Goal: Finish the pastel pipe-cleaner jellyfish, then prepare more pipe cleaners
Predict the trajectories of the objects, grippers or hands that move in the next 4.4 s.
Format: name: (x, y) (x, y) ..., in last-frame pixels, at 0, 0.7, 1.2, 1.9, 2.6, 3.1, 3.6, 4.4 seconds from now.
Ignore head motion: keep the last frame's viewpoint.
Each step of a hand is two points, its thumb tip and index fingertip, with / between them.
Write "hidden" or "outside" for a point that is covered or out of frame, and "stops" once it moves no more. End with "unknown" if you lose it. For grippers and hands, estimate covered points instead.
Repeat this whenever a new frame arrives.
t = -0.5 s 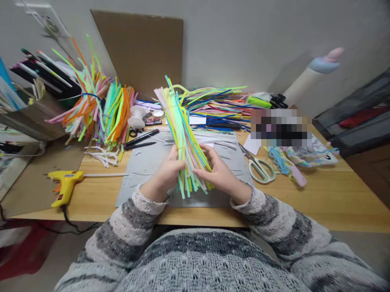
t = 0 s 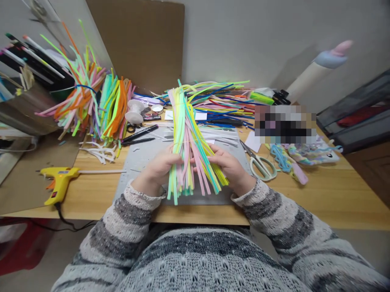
pastel green, pink and yellow pipe-cleaner bundle: (188, 144) (181, 138) (179, 142) (183, 146) (128, 93) (117, 106) stops
yellow and teal pipe-cleaner bundle: (108, 107) (108, 107) (108, 107) (108, 107) (108, 107) (76, 64) (34, 10) (178, 135)
left hand: (190, 165)/(200, 150) (195, 149)/(191, 142) (189, 162)/(196, 145) (180, 165)/(197, 140) (145, 114)/(124, 86) (119, 99)/(112, 99) outside/(79, 23) (193, 143)/(184, 137)
right hand: (206, 159)/(196, 147) (200, 166)/(195, 146) (194, 174)/(196, 158) (203, 161)/(197, 146) (209, 172)/(203, 164) (208, 174)/(201, 171) (206, 175)/(200, 173) (188, 165)/(195, 154)

